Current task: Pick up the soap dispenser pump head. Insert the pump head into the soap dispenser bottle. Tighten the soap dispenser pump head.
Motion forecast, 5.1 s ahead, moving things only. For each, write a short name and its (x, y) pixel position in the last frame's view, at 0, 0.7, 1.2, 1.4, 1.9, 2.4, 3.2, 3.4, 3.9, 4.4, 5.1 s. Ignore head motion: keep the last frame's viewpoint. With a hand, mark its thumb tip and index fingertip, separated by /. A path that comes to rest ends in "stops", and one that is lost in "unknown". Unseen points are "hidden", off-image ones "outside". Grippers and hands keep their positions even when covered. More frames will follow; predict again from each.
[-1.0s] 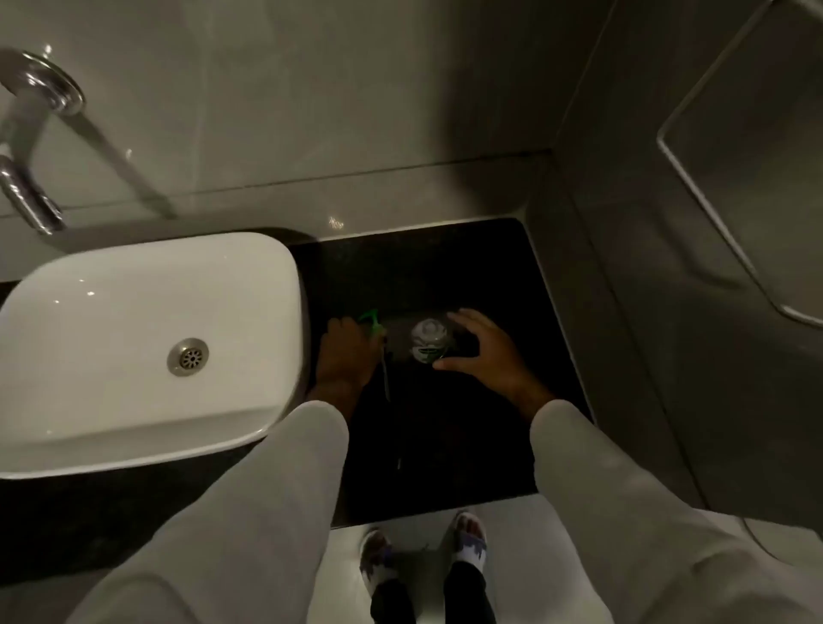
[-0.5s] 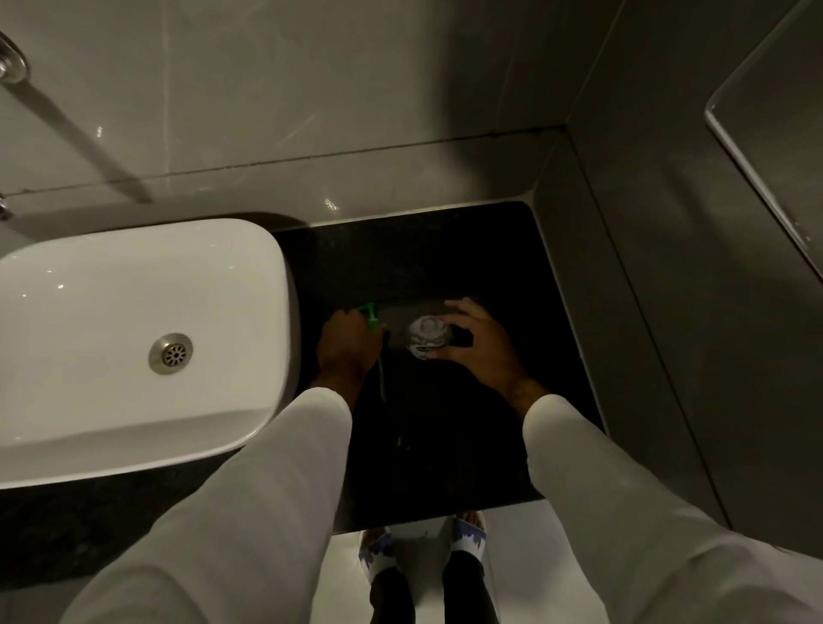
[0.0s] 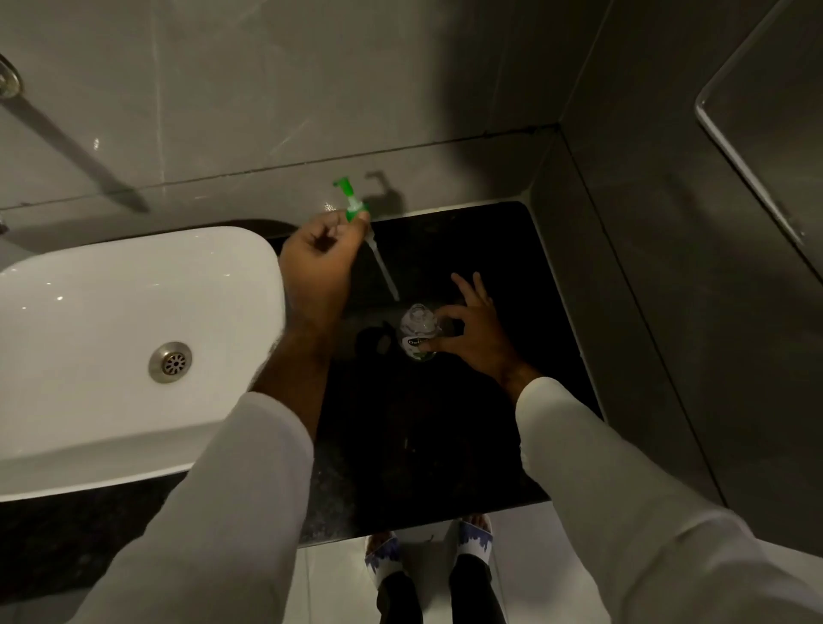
green soap pump head with tube: (355, 210) (412, 252) (415, 294) (415, 294) (414, 297) (413, 294) (415, 299) (416, 299) (415, 295) (408, 294) (415, 320)
left hand: (359, 220)/(361, 234) (410, 273)/(403, 259) (417, 311)/(406, 295) (422, 313)/(409, 292) (428, 317)/(400, 274) (426, 308)/(383, 270) (424, 308)/(410, 286) (428, 313)/(402, 276) (430, 305)/(414, 292) (420, 306)/(405, 304) (423, 339)/(408, 311)
right hand: (424, 346)/(434, 328) (419, 341)/(428, 322) (417, 339)/(423, 320) (417, 339)/(423, 320) (417, 335)/(423, 317) (416, 336)/(423, 313) (414, 338)/(421, 314) (416, 337)/(424, 316) (418, 336)/(425, 315) (412, 335)/(419, 318) (420, 345)/(423, 324)

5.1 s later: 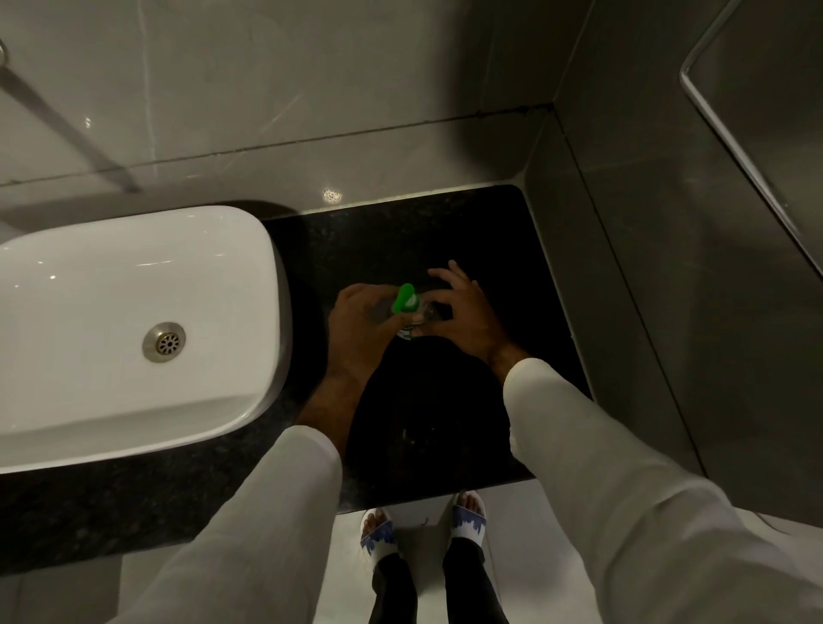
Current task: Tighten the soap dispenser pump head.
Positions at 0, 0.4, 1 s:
left hand: (415, 318)/(401, 291) (417, 292)/(400, 276) (413, 284)/(402, 294)

